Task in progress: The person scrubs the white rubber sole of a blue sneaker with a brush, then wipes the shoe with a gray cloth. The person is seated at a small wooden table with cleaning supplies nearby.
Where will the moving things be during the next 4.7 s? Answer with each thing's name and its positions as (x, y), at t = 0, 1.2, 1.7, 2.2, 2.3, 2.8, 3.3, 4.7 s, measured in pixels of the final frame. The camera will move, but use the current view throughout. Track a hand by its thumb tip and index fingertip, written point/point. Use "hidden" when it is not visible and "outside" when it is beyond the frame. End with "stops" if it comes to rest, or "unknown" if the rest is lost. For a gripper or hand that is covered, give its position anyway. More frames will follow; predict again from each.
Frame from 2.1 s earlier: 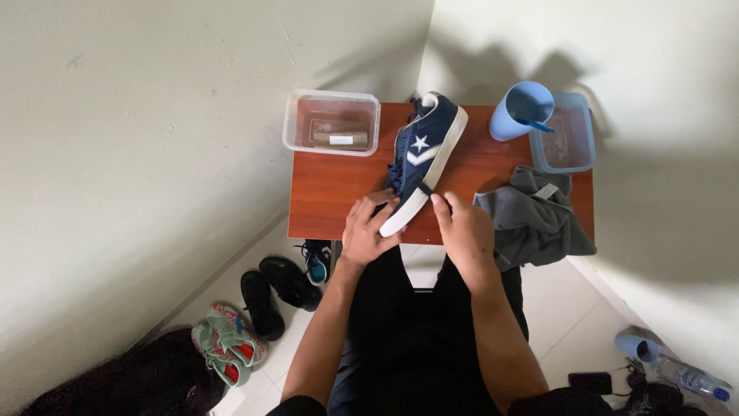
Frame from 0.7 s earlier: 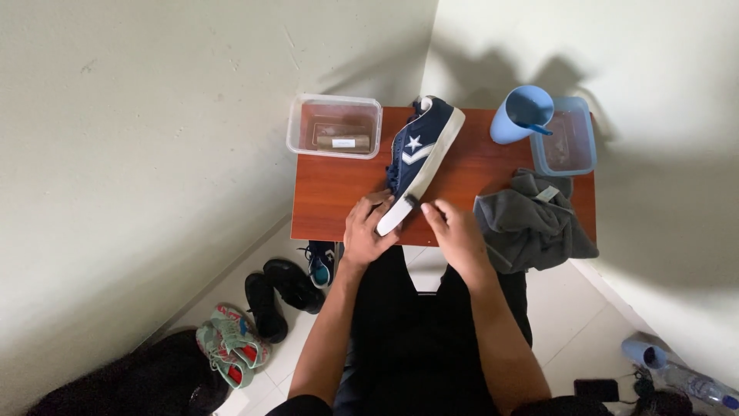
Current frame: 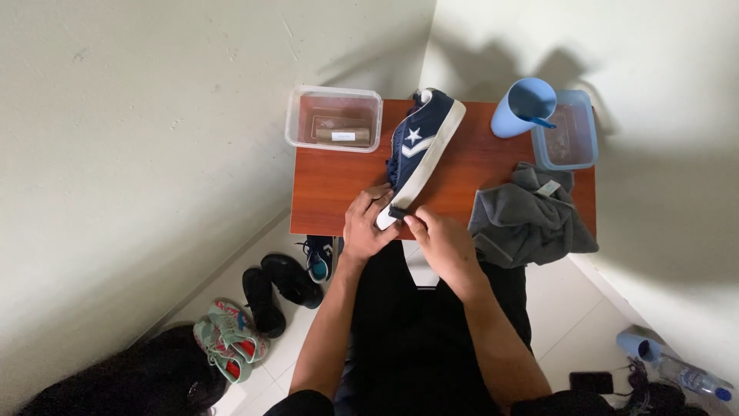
black toothbrush: (413, 221) (431, 203) (409, 221) (412, 220) (408, 234) (408, 214) (408, 216) (428, 199)
right hand: (407, 219)/(419, 227) (428, 201)/(438, 212) (411, 214)/(418, 227) (411, 222)/(415, 229) (405, 232)/(409, 236) (403, 217)/(411, 219) (403, 215)/(412, 220) (426, 201)/(433, 202)

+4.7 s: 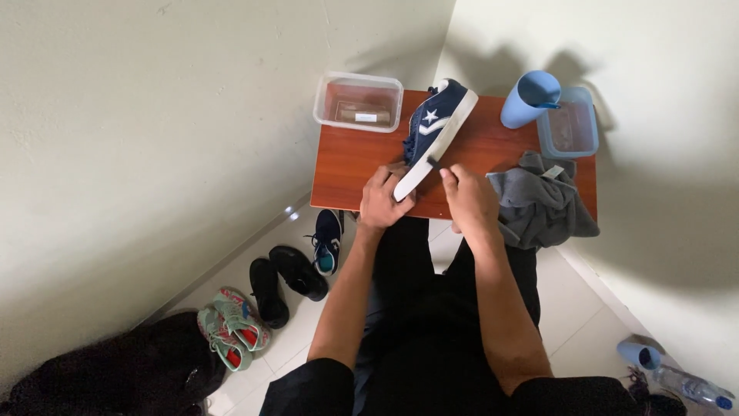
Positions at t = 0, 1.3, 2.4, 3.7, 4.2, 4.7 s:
black toothbrush: (445, 171) (435, 172) (439, 177) (440, 169) (435, 185) (439, 177)
right hand: (443, 170)/(449, 176) (428, 170)/(434, 176) (438, 176)/(441, 177) (433, 166)/(441, 173) (432, 182)/(437, 193) (436, 175)/(443, 184)

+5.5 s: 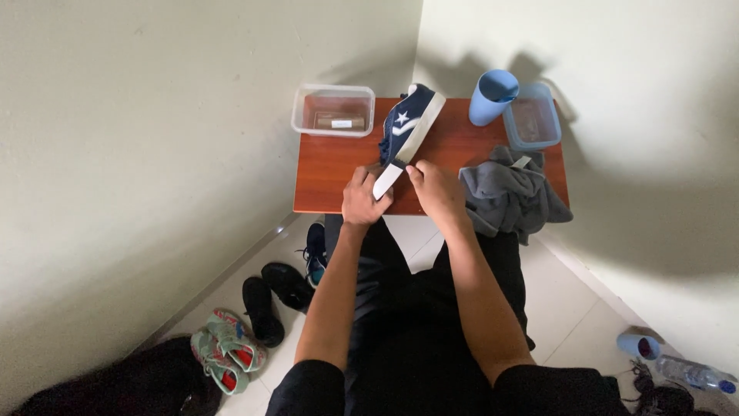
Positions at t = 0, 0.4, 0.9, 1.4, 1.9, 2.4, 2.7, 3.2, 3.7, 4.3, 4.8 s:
black toothbrush: (412, 170) (422, 162) (418, 168) (417, 168) (403, 183) (418, 174) (399, 196) (397, 194) (403, 177) (397, 187) (400, 189)
right hand: (407, 168)/(415, 179) (419, 162)/(428, 171) (415, 165)/(424, 179) (413, 163)/(420, 179) (401, 175)/(410, 193) (415, 171)/(420, 187) (386, 185)/(394, 202) (388, 187)/(397, 205) (397, 172)/(407, 185) (392, 182)/(397, 192) (395, 187)/(402, 199)

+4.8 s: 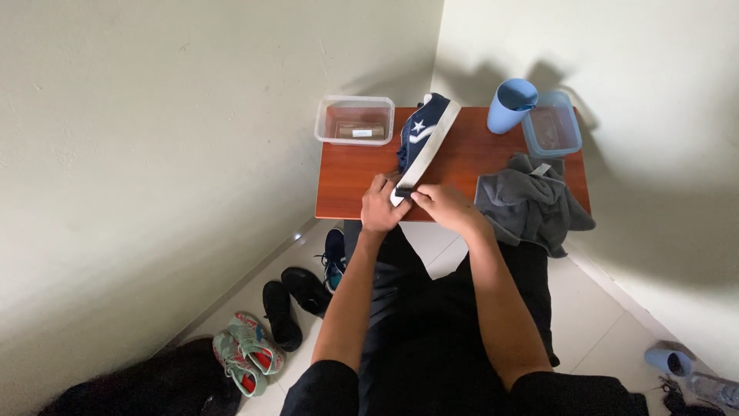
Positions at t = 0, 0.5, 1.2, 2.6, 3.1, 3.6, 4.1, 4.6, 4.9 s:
black toothbrush: (419, 195) (424, 189) (419, 193) (442, 168) (434, 175) (427, 179) (423, 187) (424, 189) (442, 168)
right hand: (415, 193)/(421, 205) (421, 187)/(425, 204) (415, 189)/(422, 207) (436, 167)/(443, 173) (432, 171)/(439, 183) (425, 174)/(429, 187) (420, 180)/(428, 196) (420, 181)/(434, 203) (437, 165)/(447, 183)

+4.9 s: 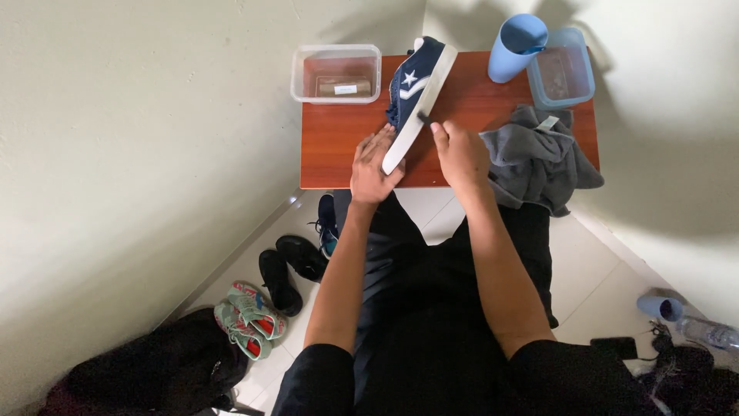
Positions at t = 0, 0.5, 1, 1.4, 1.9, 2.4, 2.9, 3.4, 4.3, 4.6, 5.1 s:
black toothbrush: (436, 128) (437, 130) (440, 126) (442, 127) (441, 127) (428, 141) (429, 139) (440, 134) (433, 138) (417, 160) (423, 155)
right hand: (431, 125)/(443, 145) (432, 128)/(444, 145) (438, 123)/(447, 146) (438, 124)/(450, 145) (435, 125)/(448, 146) (423, 136)/(436, 156) (420, 132)/(434, 152) (434, 128)/(451, 154) (429, 136)/(441, 152) (412, 156)/(424, 171) (416, 149)/(427, 165)

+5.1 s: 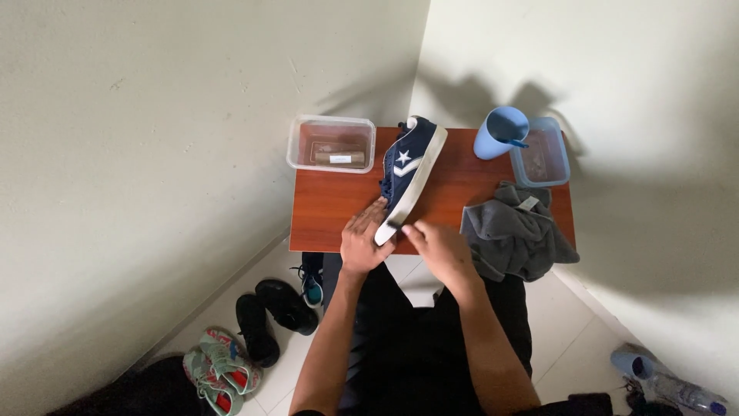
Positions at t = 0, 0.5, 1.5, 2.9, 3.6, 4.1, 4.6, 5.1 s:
navy blue sneaker with white sole: (410, 176) (408, 176) (406, 175) (394, 181) (400, 175) (394, 176) (406, 174) (406, 176)
black toothbrush: (410, 231) (407, 230) (407, 227) (366, 147) (361, 137) (362, 130) stops
right hand: (403, 228)/(413, 239) (403, 229)/(412, 235) (405, 225)/(412, 232) (377, 151)/(367, 145) (360, 141)/(357, 138) (386, 157)/(385, 143) (498, 214)/(506, 204) (486, 225)/(492, 217)

